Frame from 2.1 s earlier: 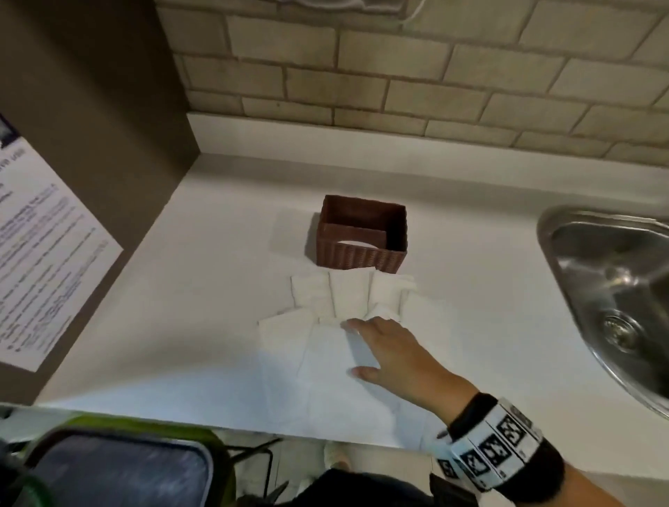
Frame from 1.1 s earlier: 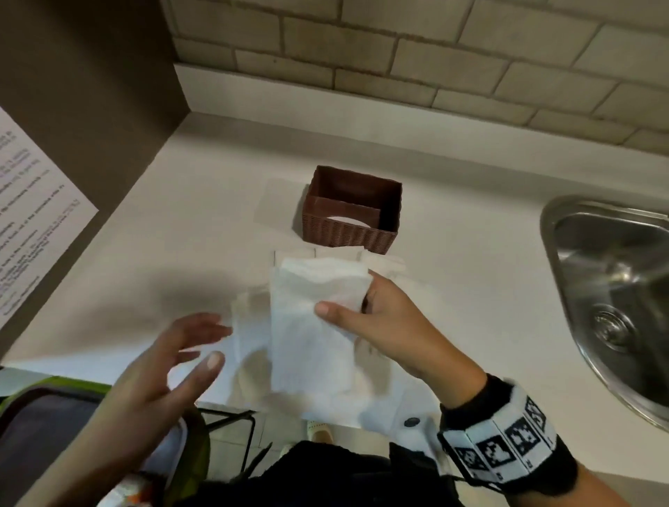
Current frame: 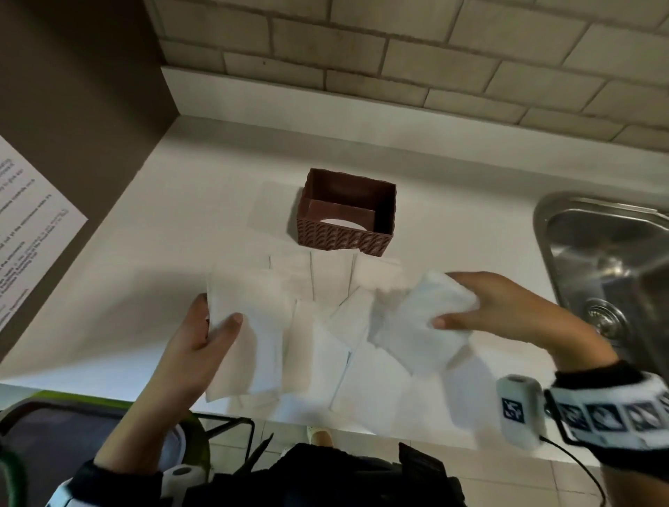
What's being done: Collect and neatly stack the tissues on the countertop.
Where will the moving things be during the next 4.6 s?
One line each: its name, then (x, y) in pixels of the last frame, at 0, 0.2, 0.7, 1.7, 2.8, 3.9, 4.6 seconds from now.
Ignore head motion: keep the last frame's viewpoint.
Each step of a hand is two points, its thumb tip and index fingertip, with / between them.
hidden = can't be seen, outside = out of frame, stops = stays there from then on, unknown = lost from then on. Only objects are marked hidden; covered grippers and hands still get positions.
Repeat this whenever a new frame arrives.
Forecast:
stack of white tissues: (248, 332) (246, 327) (269, 328) (283, 329) (199, 341) (196, 347) (268, 340)
folded white tissue: (423, 324) (412, 376) (382, 374) hidden hidden hidden hidden
folded white tissue: (355, 317) (355, 317) (355, 317) hidden (374, 353) (313, 360) (272, 338)
left hand: (235, 312)/(238, 303) (234, 306)/(237, 294) (257, 309)/(264, 294) (273, 306)/(275, 291) (184, 315)/(187, 306) (181, 324)/(185, 313) (239, 283)/(267, 290)
right hand: (430, 320)/(426, 299) (420, 353)/(415, 351) (373, 362)/(388, 317) (336, 311)/(332, 279) (368, 329)/(355, 321) (310, 346)/(317, 296) (286, 288)/(288, 290)

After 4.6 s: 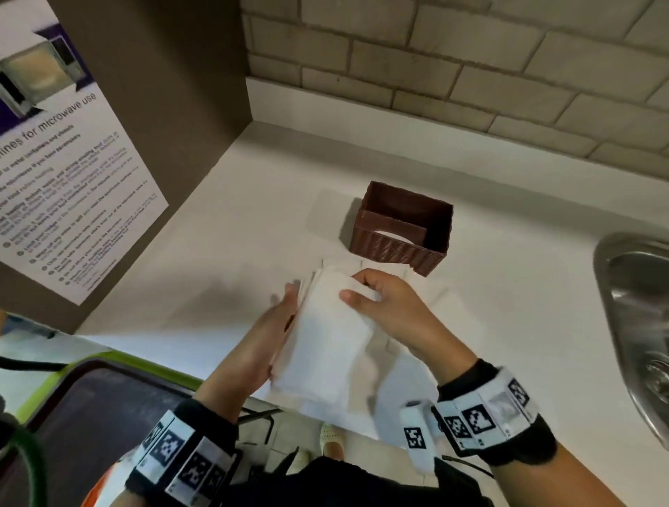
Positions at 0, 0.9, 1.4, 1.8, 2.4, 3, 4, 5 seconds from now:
stack of white tissues: (319, 337) (283, 338) (275, 340) (268, 340) (295, 324) (266, 334) (204, 331) (224, 321)
folded white tissue: hidden (446, 329) (421, 320) (420, 322) (415, 330) hidden hidden hidden
folded white tissue: (325, 341) (325, 341) (325, 341) (325, 341) (325, 341) (325, 341) (340, 337) hidden
folded white tissue: (385, 282) (385, 282) (385, 282) (385, 282) (385, 282) (385, 282) (385, 282) (390, 299)
left hand: (303, 279)/(320, 290) (292, 315)/(281, 297) (285, 315)/(270, 307) (272, 315)/(265, 309) (288, 293)/(281, 284) (255, 301)/(257, 301) (190, 301)/(207, 302) (211, 294)/(225, 296)
right hand: (342, 290)/(343, 292) (461, 309)/(464, 306) (421, 291)/(424, 297) (413, 311)/(430, 284) (417, 291)/(403, 289) (293, 261)/(299, 259) (340, 317)/(342, 299) (385, 291)/(400, 298)

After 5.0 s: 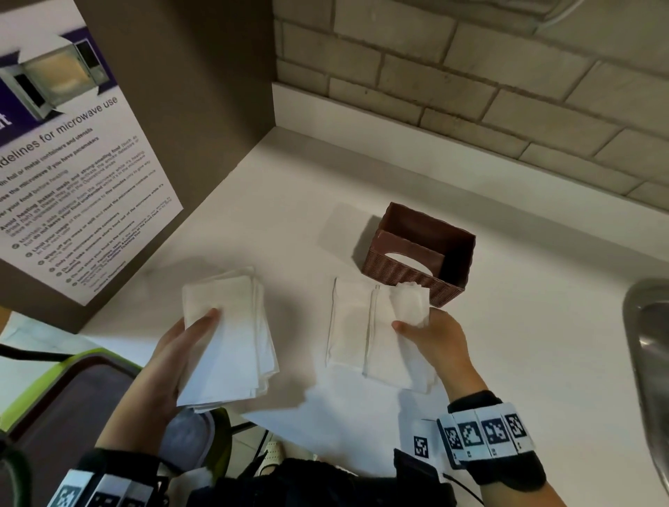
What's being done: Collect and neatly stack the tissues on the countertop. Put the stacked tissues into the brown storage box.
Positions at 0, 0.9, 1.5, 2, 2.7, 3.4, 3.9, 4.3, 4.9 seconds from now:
stack of white tissues: (226, 339) (198, 347) (216, 344) (267, 312) (341, 331) (395, 308) (397, 327) (377, 269) (397, 298)
folded white tissue: (400, 335) (351, 329) (353, 345) (356, 359) hidden hidden hidden hidden hidden
folded white tissue: (350, 322) (350, 322) (331, 341) (342, 353) hidden hidden hidden hidden hidden
left hand: (215, 310)/(230, 312) (185, 316)/(201, 316) (206, 311)/(218, 308) (260, 289)/(263, 276) (326, 270)/(346, 284) (388, 346)/(376, 295) (402, 297)/(407, 295) (375, 253)/(363, 237) (360, 255)/(335, 231)
right hand: (395, 321)/(411, 329) (357, 308)/(364, 272) (342, 340)/(357, 285) (359, 351)/(353, 309) (341, 271)/(349, 283) (380, 341)/(403, 292) (428, 283)/(416, 273) (441, 289)/(402, 270) (422, 302)/(429, 272)

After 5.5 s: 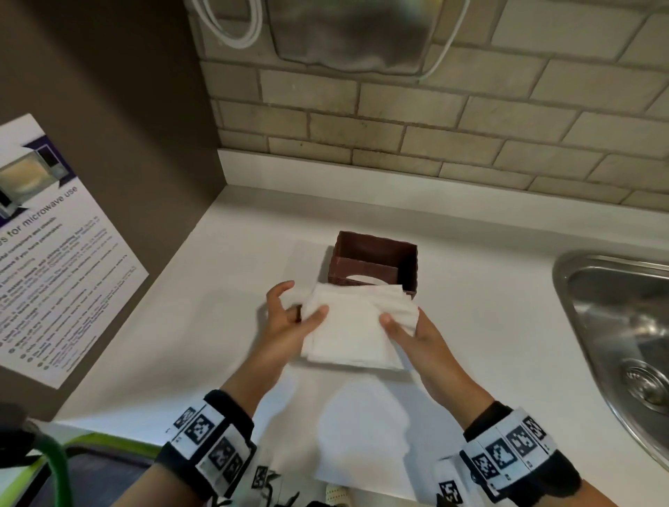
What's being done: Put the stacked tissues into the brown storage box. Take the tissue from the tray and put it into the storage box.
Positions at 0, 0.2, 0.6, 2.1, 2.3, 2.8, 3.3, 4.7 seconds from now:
stack of white tissues: (356, 326) (350, 283) (336, 300) (360, 313) (376, 279) (373, 258) (369, 267) (363, 283)
left hand: (324, 308)/(296, 280) (314, 275)/(323, 273) (342, 291)/(331, 276) (348, 269)/(320, 267) (343, 261)/(318, 255) (349, 256)/(364, 247) (358, 270)/(358, 283) (225, 435)/(233, 416)
right hand: (382, 313)/(383, 296) (385, 294)/(374, 276) (372, 294)/(375, 284) (372, 313)/(364, 304) (397, 275)/(414, 253) (400, 258)/(399, 239) (397, 272)/(391, 256) (317, 364)/(298, 338)

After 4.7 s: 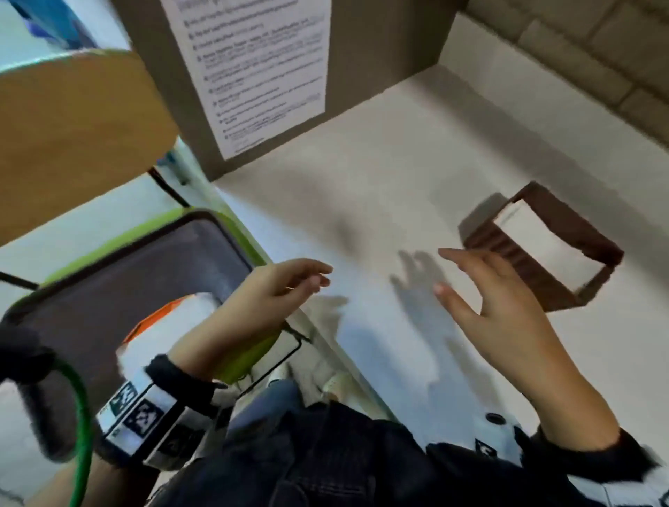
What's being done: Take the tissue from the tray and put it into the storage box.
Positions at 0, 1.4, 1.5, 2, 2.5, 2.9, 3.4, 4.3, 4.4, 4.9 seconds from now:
thick wad of white tissues: (167, 332) (171, 336) (171, 335) (173, 327) (150, 326) (113, 302) (302, 243) (574, 280) (576, 277) (574, 228)
left hand: (321, 280)/(333, 272) (190, 338)/(178, 311) (189, 339)/(179, 313) (181, 349)/(194, 317) (156, 346)/(171, 314) (134, 296)/(135, 268) (295, 218)/(297, 195) (556, 242)/(553, 232) (569, 243)/(563, 234) (544, 173)/(514, 174)
right hand: (438, 286)/(434, 250) (197, 341)/(213, 308) (196, 341)/(213, 308) (199, 344)/(209, 303) (165, 350)/(188, 296) (167, 290)/(177, 258) (358, 229)/(369, 215) (594, 242)/(560, 241) (592, 240)/(569, 241) (583, 244)/(578, 232)

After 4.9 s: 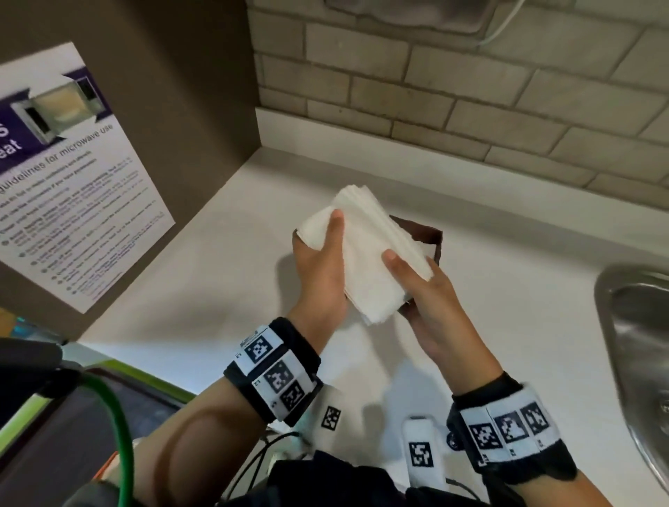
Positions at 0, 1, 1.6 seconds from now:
thick wad of white tissues: (364, 252) (390, 300) (408, 236)
left hand: (343, 215)/(332, 219) (362, 286)/(370, 274) (368, 228)/(382, 208)
right hand: (389, 252)/(389, 242) (410, 289)/(398, 270) (431, 239)/(426, 209)

